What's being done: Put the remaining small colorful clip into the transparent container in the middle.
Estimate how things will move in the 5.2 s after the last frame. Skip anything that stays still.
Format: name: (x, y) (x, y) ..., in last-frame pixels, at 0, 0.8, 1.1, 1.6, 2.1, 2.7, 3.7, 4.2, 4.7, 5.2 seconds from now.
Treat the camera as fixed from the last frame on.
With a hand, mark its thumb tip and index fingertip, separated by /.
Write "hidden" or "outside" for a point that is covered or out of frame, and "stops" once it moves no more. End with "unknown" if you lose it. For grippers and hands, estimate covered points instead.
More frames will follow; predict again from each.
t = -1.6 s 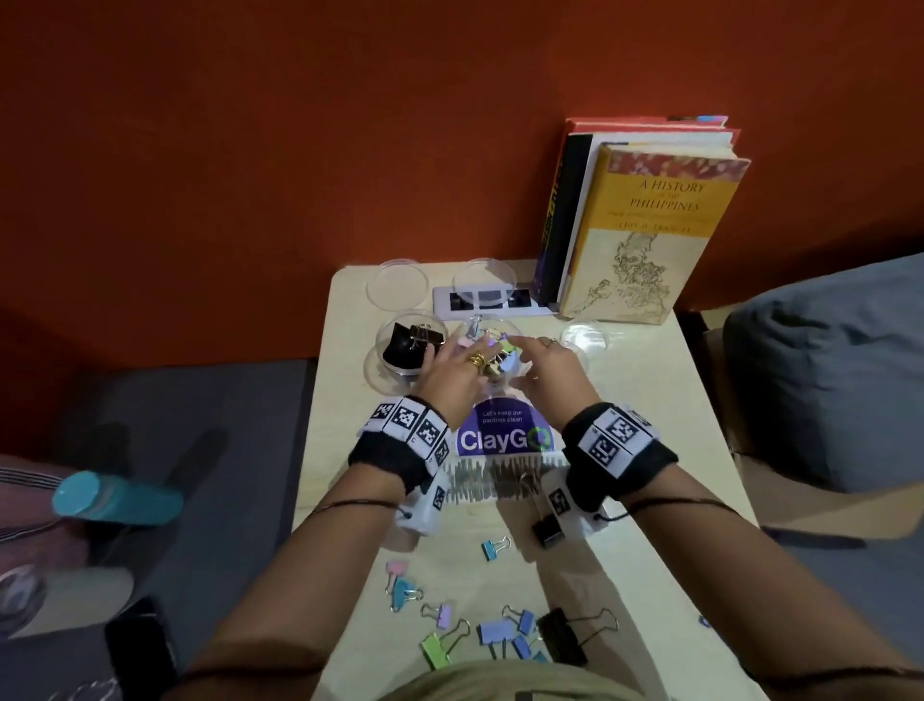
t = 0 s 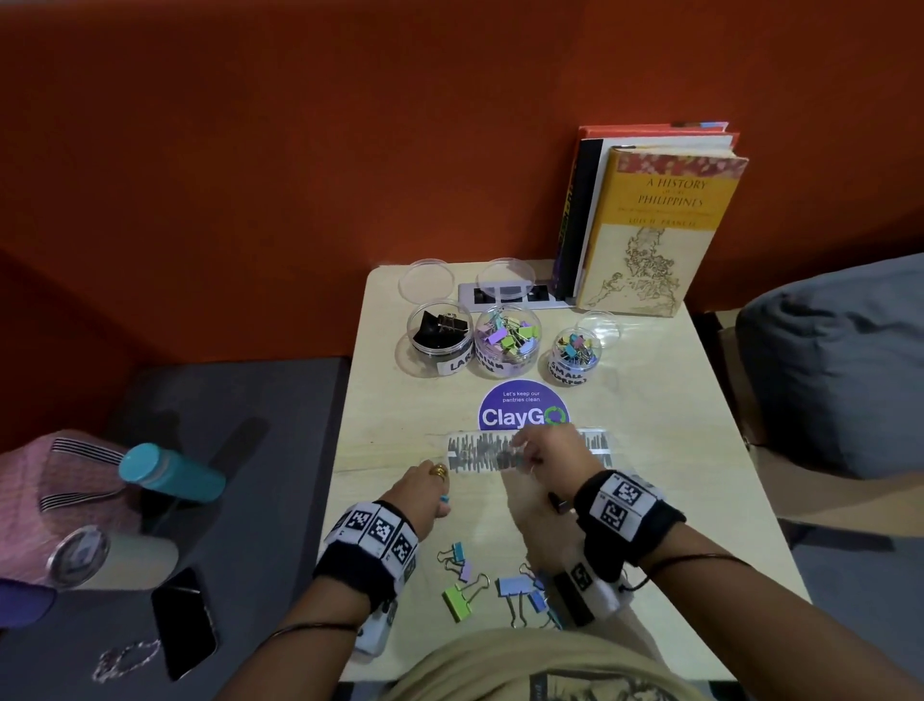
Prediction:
small purple binder clip: (465, 572) (465, 572) (465, 572) (467, 564) (474, 518) hidden hidden hidden hidden hidden
left hand: (432, 504)/(435, 490) (541, 382)/(554, 340) (479, 526)/(490, 495) (474, 578)/(471, 546) (476, 528)/(470, 498) (510, 425)/(511, 420) (588, 365)/(558, 322) (582, 352)/(544, 335) (572, 397)/(553, 339) (537, 608)/(543, 562)
right hand: (537, 460)/(515, 454) (579, 393)/(577, 369) (540, 499)/(522, 499) (544, 576)/(518, 547) (537, 533)/(524, 516) (568, 378)/(565, 365) (592, 302)/(577, 300) (570, 311)/(568, 305) (609, 343)/(611, 323) (718, 591)/(694, 563)

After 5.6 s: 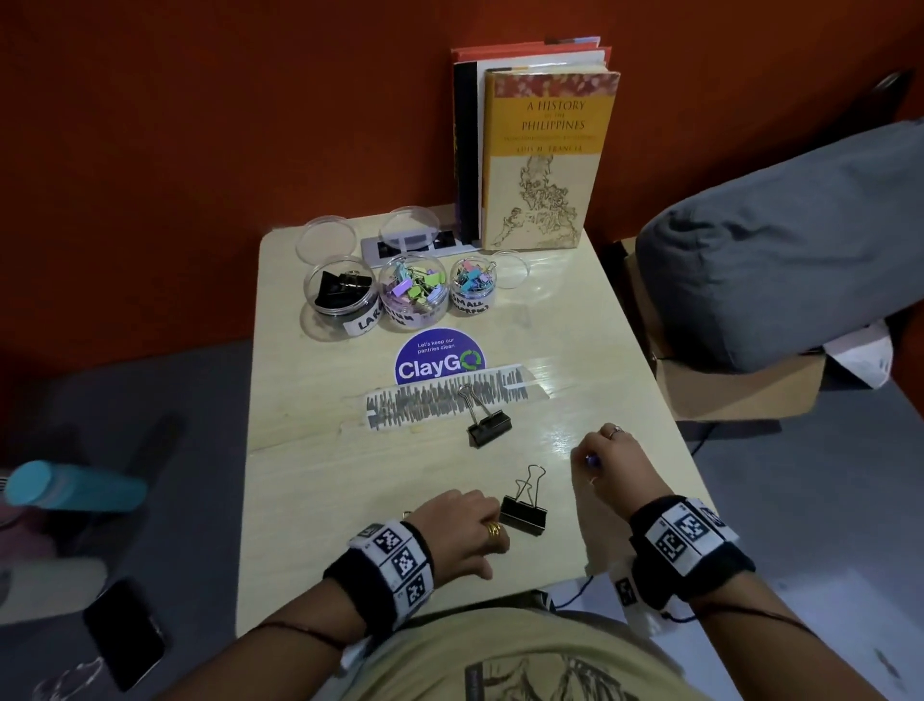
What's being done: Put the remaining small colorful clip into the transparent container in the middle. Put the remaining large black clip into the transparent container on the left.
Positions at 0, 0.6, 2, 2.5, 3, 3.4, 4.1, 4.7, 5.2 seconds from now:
large black binder clip: (489, 428) (489, 428) (489, 428) (489, 428) (489, 428) (489, 428) (490, 423) (422, 342) (352, 282)
large black binder clip: (523, 515) (523, 515) (523, 515) (523, 515) (523, 515) (523, 515) (521, 510) (487, 431) (439, 368)
green binder clip: (399, 538) (399, 538) (399, 538) (414, 504) (395, 410) (402, 275) hidden hidden hidden
medium light blue binder clip: (433, 524) (433, 524) (433, 524) (433, 524) (445, 460) (436, 281) hidden hidden hidden
small blue binder clip: (592, 461) (531, 366) hidden hidden hidden hidden hidden hidden hidden
left hand: (499, 567)/(502, 540) (443, 443)/(448, 431) (433, 313)/(457, 288) (406, 511)/(416, 471) (381, 421)/(384, 413) (387, 281)/(393, 272) (495, 442)/(487, 400) (429, 352)/(429, 324) (350, 281)/(338, 268)
right hand: (606, 474)/(584, 464) (535, 369)/(526, 365) (493, 313)/(473, 288) (456, 494)/(427, 495) (453, 472)/(441, 471) (427, 294)/(433, 266) (534, 478)/(531, 461) (523, 404)/(517, 406) (467, 336)/(462, 335)

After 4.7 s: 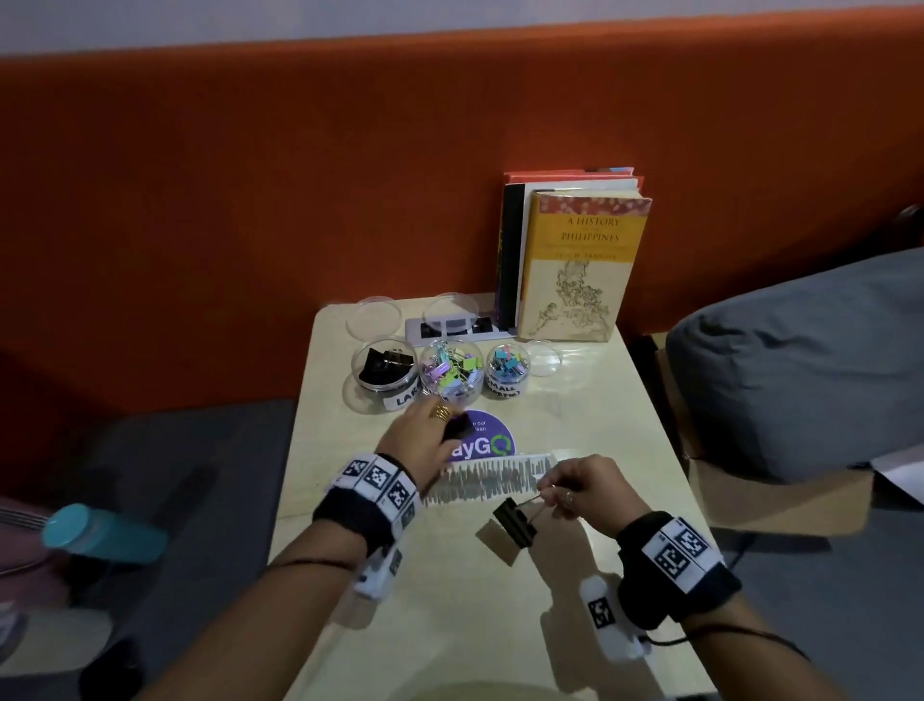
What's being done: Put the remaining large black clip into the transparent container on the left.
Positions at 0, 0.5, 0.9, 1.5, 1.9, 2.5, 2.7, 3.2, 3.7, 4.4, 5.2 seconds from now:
large black binder clip: (458, 426) (395, 359) (395, 355) hidden hidden hidden hidden hidden hidden hidden hidden
large black binder clip: (514, 523) (471, 452) (453, 404) (389, 336) (384, 364) (375, 360) (379, 363) (390, 356) (392, 354) (389, 365) (390, 356)
left hand: (463, 438)/(464, 409) (394, 361)/(384, 347) (405, 357)/(391, 354) (404, 402)/(364, 344) (388, 400)/(373, 348) (371, 357)/(362, 337) (368, 355)/(372, 344) (371, 373)/(374, 337) (378, 369)/(379, 342) (369, 358)/(375, 351) (383, 372)/(389, 346)
right hand: (552, 499)/(547, 501) (501, 424)/(496, 424) (484, 389)/(479, 380) (399, 346)/(397, 342) (400, 375)/(388, 377) (395, 357)/(382, 347) (394, 347)/(383, 333) (408, 374)/(389, 351) (386, 377)/(384, 354) (400, 369)/(405, 377) (378, 380)/(397, 369)

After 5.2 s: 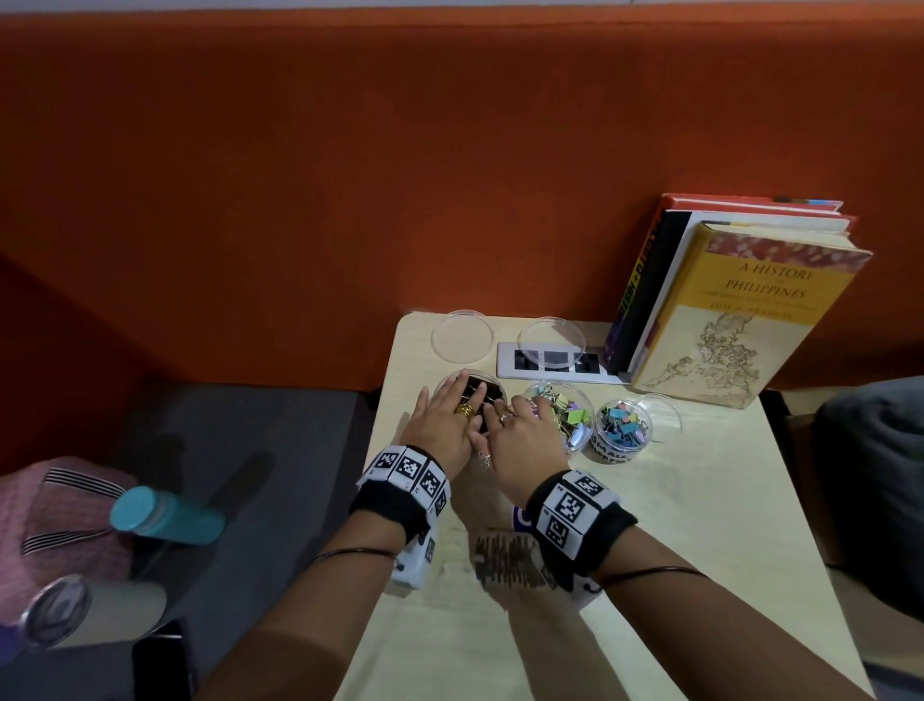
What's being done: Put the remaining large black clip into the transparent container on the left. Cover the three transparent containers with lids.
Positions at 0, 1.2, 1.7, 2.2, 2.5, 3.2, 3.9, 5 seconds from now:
large clear round lid: (462, 337) (458, 335) (457, 338) (451, 275) (474, 326) (483, 392) (474, 415) (486, 393)
left hand: (476, 412)/(483, 379) (491, 444)/(462, 364) (478, 435)/(460, 356) (482, 439)/(454, 353) (491, 433)/(423, 337) (467, 434)/(443, 355) (460, 399)/(458, 368) (495, 391)/(506, 362)
right hand: (474, 430)/(492, 411) (482, 363)/(491, 353) (485, 367)/(474, 359) (477, 290)/(466, 288) (515, 336)/(502, 300) (517, 375)/(498, 352) (478, 408)/(490, 392) (579, 341)/(581, 344)

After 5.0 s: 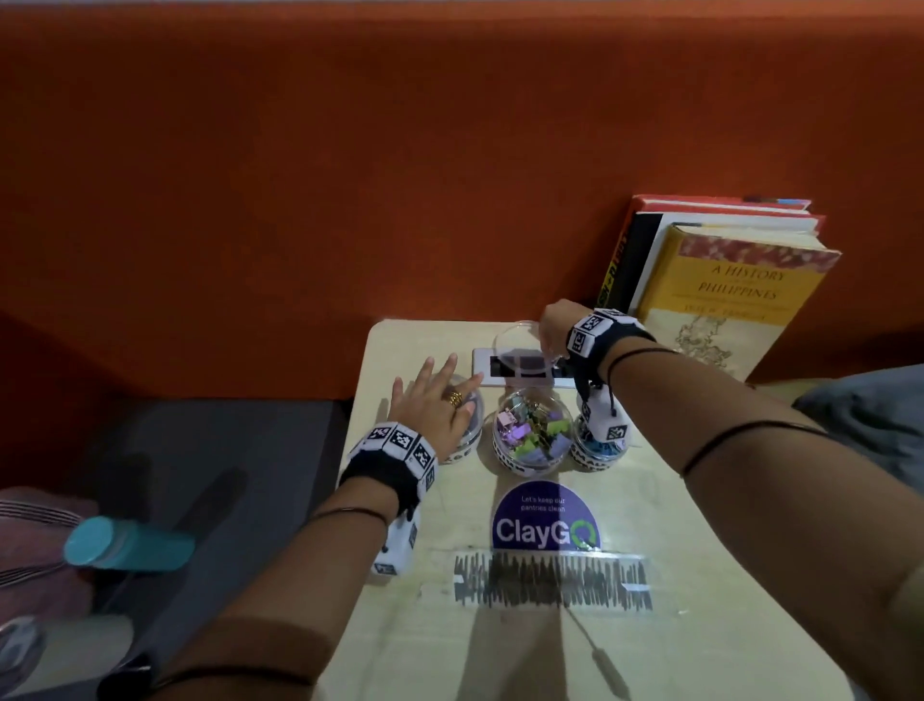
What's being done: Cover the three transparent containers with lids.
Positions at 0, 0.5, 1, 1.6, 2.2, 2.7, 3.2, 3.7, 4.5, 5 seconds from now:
large clear round lid: (525, 348) (522, 323) (607, 366) (569, 437) (556, 454) (561, 454) (585, 435) stops
small clear round lid: (636, 423) (636, 423) (636, 423) (636, 423) (636, 423) (636, 423) (642, 423) (646, 406) (605, 420) (604, 424)
left hand: (470, 403)/(480, 372) (471, 400)/(480, 367) (544, 472)/(536, 384) (546, 485)/(530, 376) (543, 474)/(522, 406) (531, 455)/(524, 404) (575, 446)/(557, 397) (581, 461)/(583, 405) (568, 479)/(594, 416) (569, 462)/(598, 424)
right hand: (555, 348)/(556, 350) (533, 341)/(535, 339) (611, 344)/(606, 334) (574, 393)/(551, 378) (531, 434)/(525, 391) (532, 429)/(527, 387) (655, 447)/(646, 435) (675, 398)/(664, 396) (621, 406)/(608, 392) (614, 401)/(605, 401)

